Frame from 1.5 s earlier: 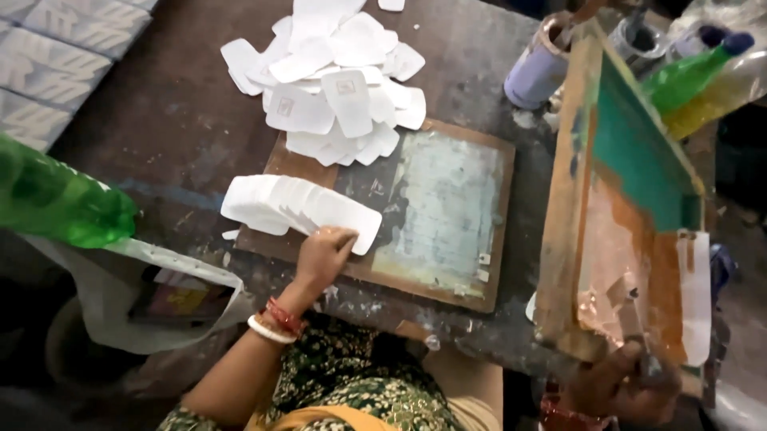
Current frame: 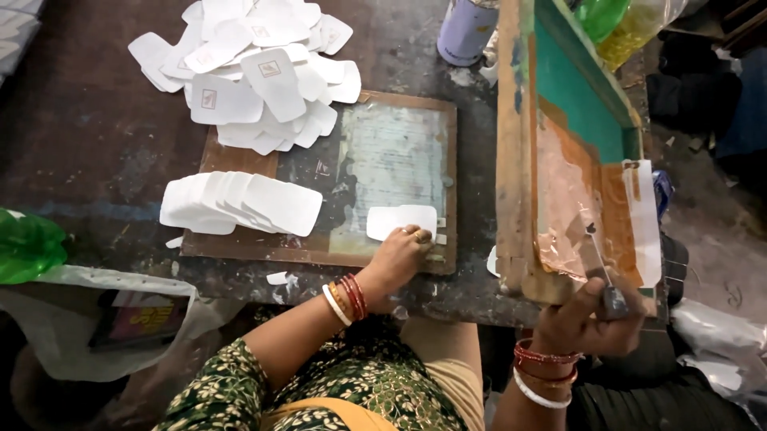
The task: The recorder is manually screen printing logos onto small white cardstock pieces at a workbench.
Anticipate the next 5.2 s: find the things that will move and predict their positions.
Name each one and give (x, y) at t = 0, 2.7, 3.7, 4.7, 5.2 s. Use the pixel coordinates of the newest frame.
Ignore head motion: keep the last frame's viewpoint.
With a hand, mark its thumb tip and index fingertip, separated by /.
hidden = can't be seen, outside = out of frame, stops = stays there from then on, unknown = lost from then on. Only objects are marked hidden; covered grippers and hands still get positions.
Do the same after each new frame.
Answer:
wooden screen printing frame: (575, 162) (484, 177) (530, 175) (570, 155) (578, 165)
small ink squeegee: (596, 263) hidden (483, 268) (598, 264) (612, 267)
white cardstock piece: (401, 223) (382, 228) (382, 228) hidden hidden
white cardstock piece: (284, 205) (284, 205) (284, 205) (279, 211) (397, 221)
left hand: (422, 254)/(429, 248) (408, 277)/(388, 267) (423, 288)/(412, 274) (319, 237)/(316, 233) (422, 250)/(431, 240)

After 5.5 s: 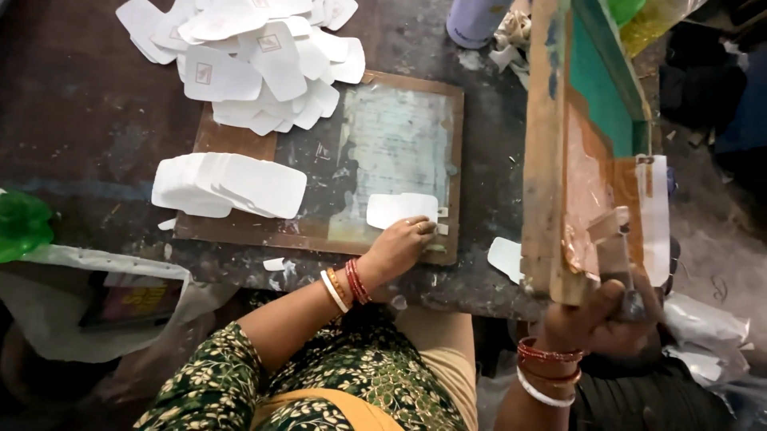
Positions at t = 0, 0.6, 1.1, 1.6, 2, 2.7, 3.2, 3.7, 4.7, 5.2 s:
wooden screen printing frame: (593, 150) (516, 179) (523, 175) (553, 157) (559, 157) (577, 150) (584, 136) (580, 145) (516, 184) (509, 170)
small ink squeegee: (617, 254) (426, 192) (452, 249) (546, 264) (553, 260) (589, 254) (598, 255) (596, 256) (442, 239) (416, 240)
white cardstock piece: (403, 212) (373, 206) (373, 206) (413, 215) (276, 40) stops
white cardstock piece: (268, 188) (268, 188) (268, 188) (268, 188) (262, 186) (393, 192) (400, 207) (402, 209) (374, 205) (374, 205)
left hand: (423, 248)/(434, 243) (395, 273)/(370, 262) (406, 285)/(384, 274) (381, 187)/(378, 181) (309, 205)/(297, 180) (416, 228)/(429, 212) (422, 241)/(433, 232) (425, 238)/(435, 229) (395, 276)/(369, 267) (389, 272)/(366, 259)
right hand: (614, 283)/(631, 271) (434, 194)/(435, 190) (450, 260)/(452, 249) (540, 271)/(554, 260) (550, 274)/(565, 263) (586, 278)/(604, 268) (597, 281)/(611, 266) (593, 276)/(607, 264) (436, 236)/(438, 228) (420, 265)/(414, 244)

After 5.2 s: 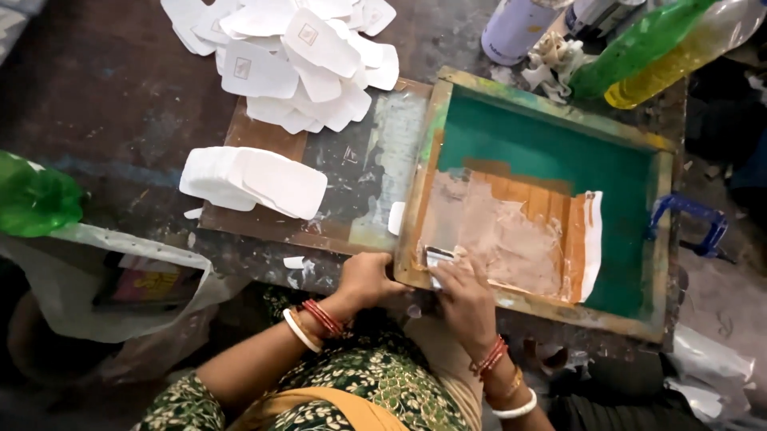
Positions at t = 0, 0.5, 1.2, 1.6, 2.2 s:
wooden screen printing frame: (539, 201) (584, 185) (610, 181) (624, 189) (626, 185)
small ink squeegee: (440, 261) (567, 290) (618, 295) (627, 299) (633, 298)
white cardstock piece: (397, 218) (426, 232) (307, 28) stops
white cardstock piece: (288, 186) (288, 186) (288, 197) (411, 220) (423, 226)
left hand: (408, 289)/(385, 274) (405, 215)/(404, 207) (312, 229)/(316, 213) (416, 267)/(433, 248) (443, 260)/(455, 255)
right hand: (441, 286)/(437, 265) (561, 303)/(577, 293) (612, 321)/(620, 313) (625, 325)/(638, 315) (631, 326)/(643, 313)

